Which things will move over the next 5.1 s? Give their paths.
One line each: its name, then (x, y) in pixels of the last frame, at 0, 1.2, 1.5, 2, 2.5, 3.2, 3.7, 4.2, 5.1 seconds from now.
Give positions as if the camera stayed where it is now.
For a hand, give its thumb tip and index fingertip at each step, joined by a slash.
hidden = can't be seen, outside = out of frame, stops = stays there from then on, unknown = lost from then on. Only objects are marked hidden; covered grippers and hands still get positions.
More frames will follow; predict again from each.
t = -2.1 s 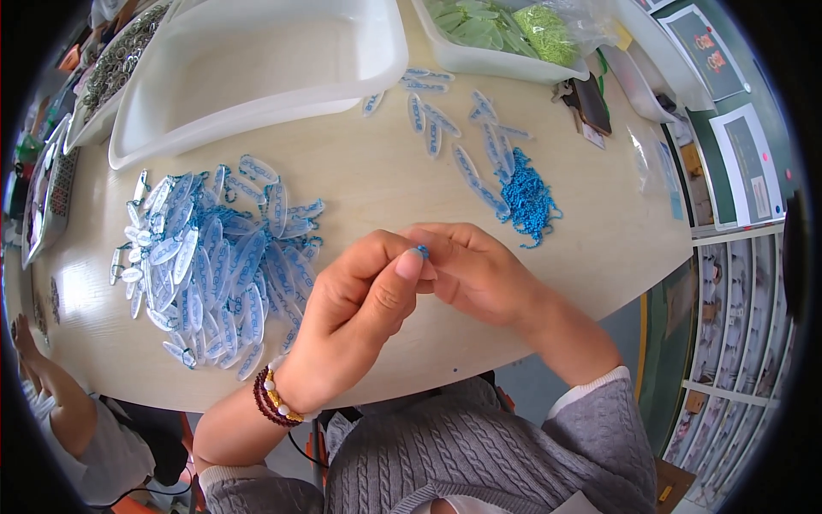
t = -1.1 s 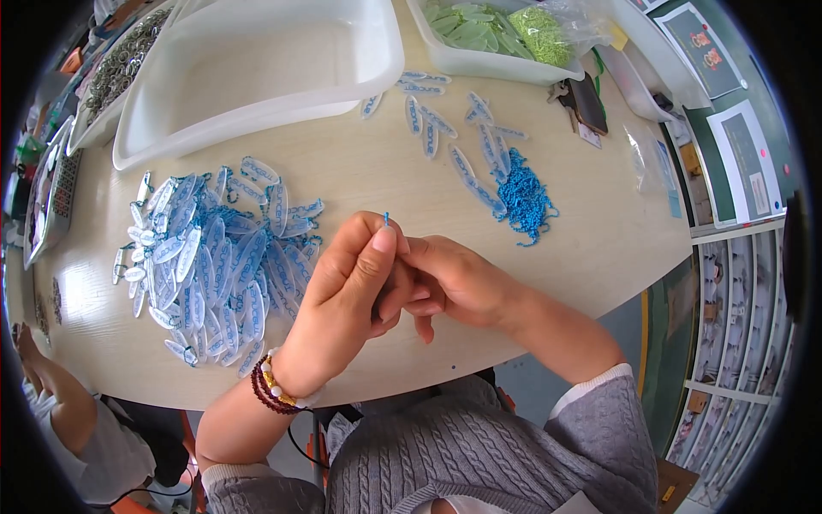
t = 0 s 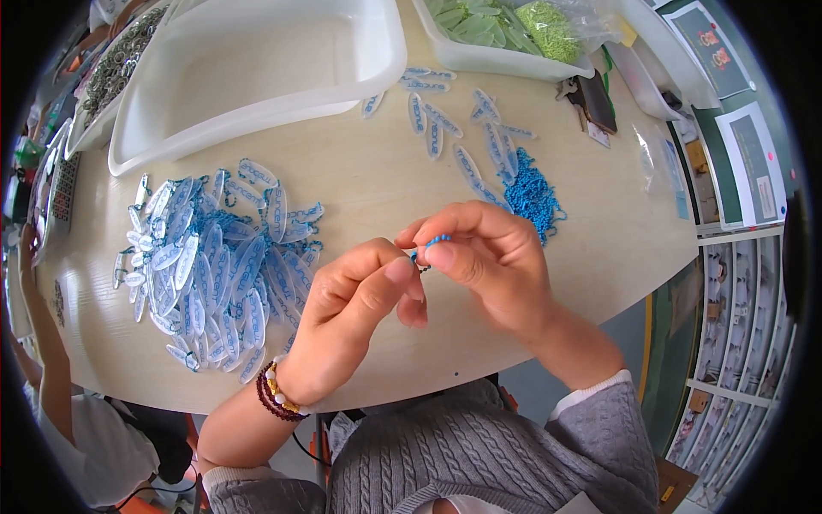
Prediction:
blue ball chain: (430, 247) (427, 274) (422, 268) (423, 270) (417, 268) (419, 268) (406, 258) (414, 287) hidden
left hand: (394, 262)/(416, 300) (402, 268)/(419, 297) (403, 268)/(422, 292) (415, 285)/(420, 294) (414, 285)/(413, 282) (403, 281)/(403, 276) (391, 272)/(392, 271) (391, 299)/(389, 300) (472, 208)/(487, 191)
right hand: (440, 253)/(420, 238) (435, 277)/(445, 266) (432, 268)/(442, 261) (434, 272)/(441, 263) (433, 272)/(434, 260) (438, 270)/(433, 257) (421, 266)/(427, 257) (454, 295)/(435, 277) (534, 188)/(542, 188)

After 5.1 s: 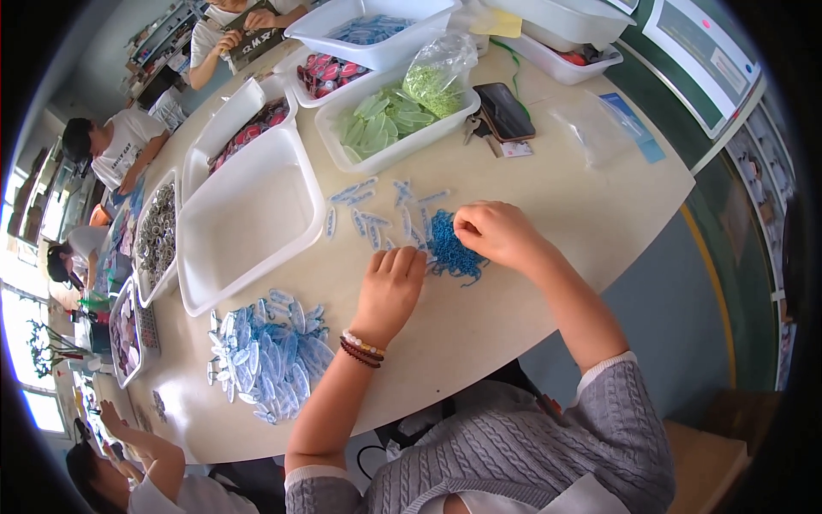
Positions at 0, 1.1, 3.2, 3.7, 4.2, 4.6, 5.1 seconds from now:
blue ball chain: hidden (391, 277) (367, 300) (374, 292) (379, 303) (381, 309) (380, 312)
clear oval tag with blue lettering: hidden (398, 316) hidden hidden (376, 342) stops
left hand: (417, 271)/(421, 256) (399, 326)/(412, 313) (355, 307)/(377, 312) (371, 316)/(390, 316) (375, 320)/(387, 314) (379, 319)/(391, 320) (379, 319)/(393, 319)
right hand: (462, 234)/(469, 230) (395, 242)/(392, 257) (371, 296)/(369, 312) (378, 280)/(363, 280) (382, 299)/(371, 292) (388, 305)/(375, 298) (386, 308)/(378, 303)

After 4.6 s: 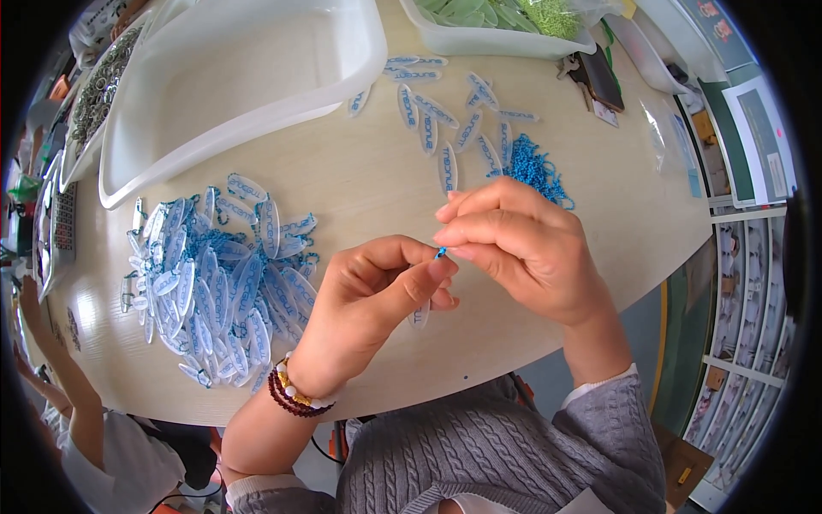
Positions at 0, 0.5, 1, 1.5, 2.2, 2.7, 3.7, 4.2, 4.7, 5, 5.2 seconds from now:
blue ball chain: (442, 252) (439, 256) (439, 257) (443, 256) (446, 257) (433, 243) (412, 239) hidden hidden hidden hidden
blue ball chain: hidden hidden hidden hidden hidden hidden hidden hidden hidden (552, 175) (532, 179)
clear oval tag with blue lettering: (420, 312) (419, 317) (419, 319) (409, 319) (410, 316) (394, 271) hidden hidden hidden hidden hidden
clear oval tag with blue lettering: (448, 168) (448, 168) (448, 168) (448, 168) (448, 168) (448, 168) (448, 168) (448, 168) (433, 183) (422, 193) (426, 210)
left hand: (433, 267)/(447, 272) (434, 267)/(450, 272) (436, 270)/(451, 274) (430, 263)/(450, 277) (423, 256)/(457, 269) (433, 265)/(445, 254) (405, 261)/(414, 246) (223, 275)/(212, 249) (423, 164)/(401, 152) (423, 195)/(414, 191) (432, 212)/(429, 211)
right hand: (457, 248)/(446, 233) (453, 252)/(450, 242) (452, 254)/(450, 244) (453, 251)/(455, 244) (455, 252)/(457, 246) (449, 248)/(448, 241) (442, 247)/(441, 233) (546, 181)/(544, 172) (526, 180)/(530, 176) (557, 167)/(557, 168) (551, 169)/(543, 171)

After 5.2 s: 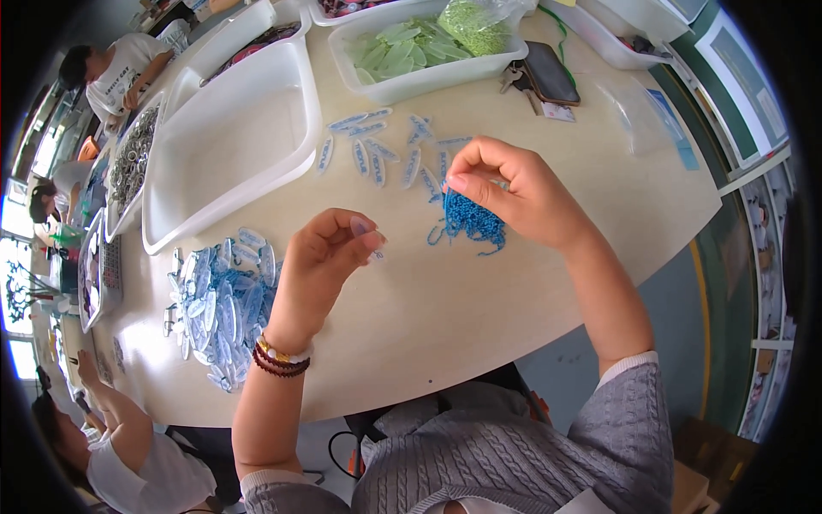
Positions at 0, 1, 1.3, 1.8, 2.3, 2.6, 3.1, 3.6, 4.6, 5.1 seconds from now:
blue ball chain: (446, 195) (388, 230) (392, 219) (392, 221) (392, 223) (393, 223) (374, 255) (370, 271) (371, 257) (370, 273)
clear oval tag with blue lettering: (366, 238) (386, 281) (395, 291) (396, 294) (396, 293) (398, 294) (390, 290) (375, 285) hidden hidden
left hand: (371, 238)/(370, 238) (381, 290)/(396, 268) (389, 298)/(414, 282) (391, 300)/(416, 286) (391, 302)/(417, 287) (393, 303)/(417, 295) (380, 298)/(407, 281) (369, 289)/(396, 267) (374, 294)/(395, 293) (357, 282)/(384, 282)
right hand: (459, 182)/(459, 185) (391, 187)/(381, 212) (401, 179)/(388, 199) (400, 181)/(390, 207) (400, 184)/(390, 209) (401, 183)/(392, 208) (382, 214)/(375, 228) (368, 257)/(373, 258) (371, 231)/(357, 233) (383, 271)/(366, 259)

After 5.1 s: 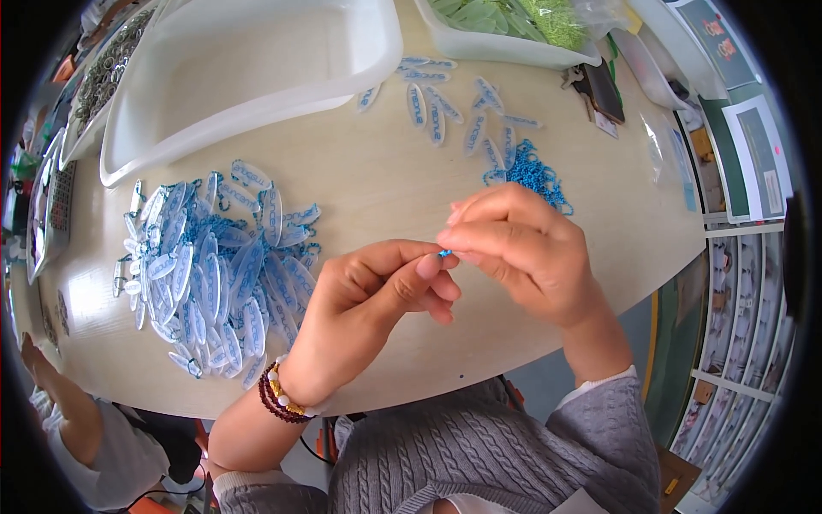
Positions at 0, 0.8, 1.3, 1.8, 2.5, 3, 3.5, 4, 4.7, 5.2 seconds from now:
blue ball chain: (444, 253) (437, 246) (429, 243) (431, 232) (435, 273) hidden hidden hidden hidden hidden
blue ball chain: hidden hidden hidden hidden hidden hidden hidden hidden (506, 236) (532, 227)
clear oval tag with blue lettering: (475, 134) (475, 134) (475, 134) (475, 134) (475, 134) (475, 134) hidden hidden (434, 226) (467, 274)
clear oval tag with blue lettering: (489, 95) (489, 95) (489, 95) (489, 95) (489, 95) (489, 95) (493, 96) (471, 126) stops
left hand: (428, 263)/(452, 265) (423, 258)/(449, 254) (427, 258)/(443, 253) (423, 265)/(427, 242) (424, 285)/(428, 280) (221, 264)/(224, 232) (458, 152)/(489, 124) (401, 199)/(445, 169) (439, 253)/(441, 199) (469, 289)/(479, 238)
right hand: (459, 252)/(448, 235) (465, 260)/(457, 230) (457, 256)/(448, 232) (446, 246)/(449, 235) (453, 267)/(443, 266) (528, 191)/(525, 183) (534, 169)/(535, 168) (527, 168)/(529, 168) (533, 227)/(527, 224) (560, 164)/(539, 207)

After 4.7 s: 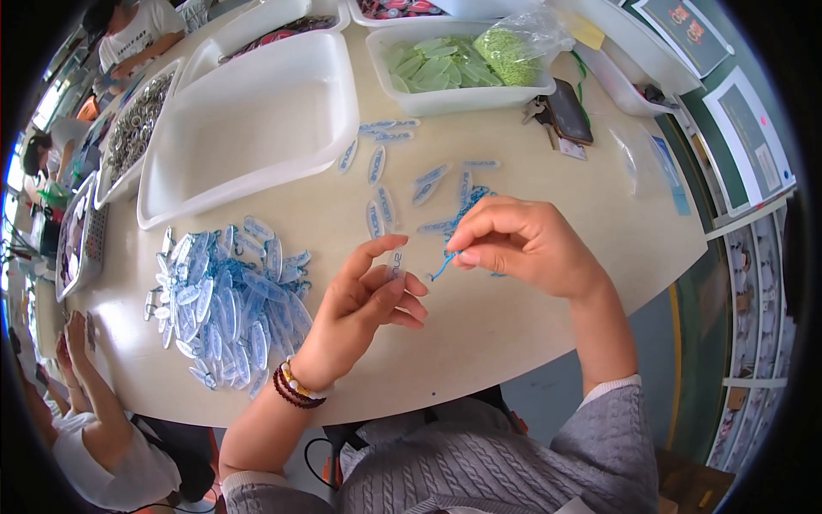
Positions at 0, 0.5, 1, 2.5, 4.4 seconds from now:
blue ball chain: (444, 265) (457, 254) (457, 258) (418, 286) (419, 291)
clear oval tag with blue lettering: (396, 263) (430, 302) (437, 312) hidden hidden
left hand: (397, 284)/(401, 241) (428, 314)/(439, 271) (433, 323)/(455, 290) (406, 293)/(420, 305) (407, 295)/(432, 292)
right hand: (466, 254)/(464, 253) (478, 198)/(459, 237) (475, 200)/(464, 242) (434, 272)/(435, 275) (439, 291)/(428, 278)

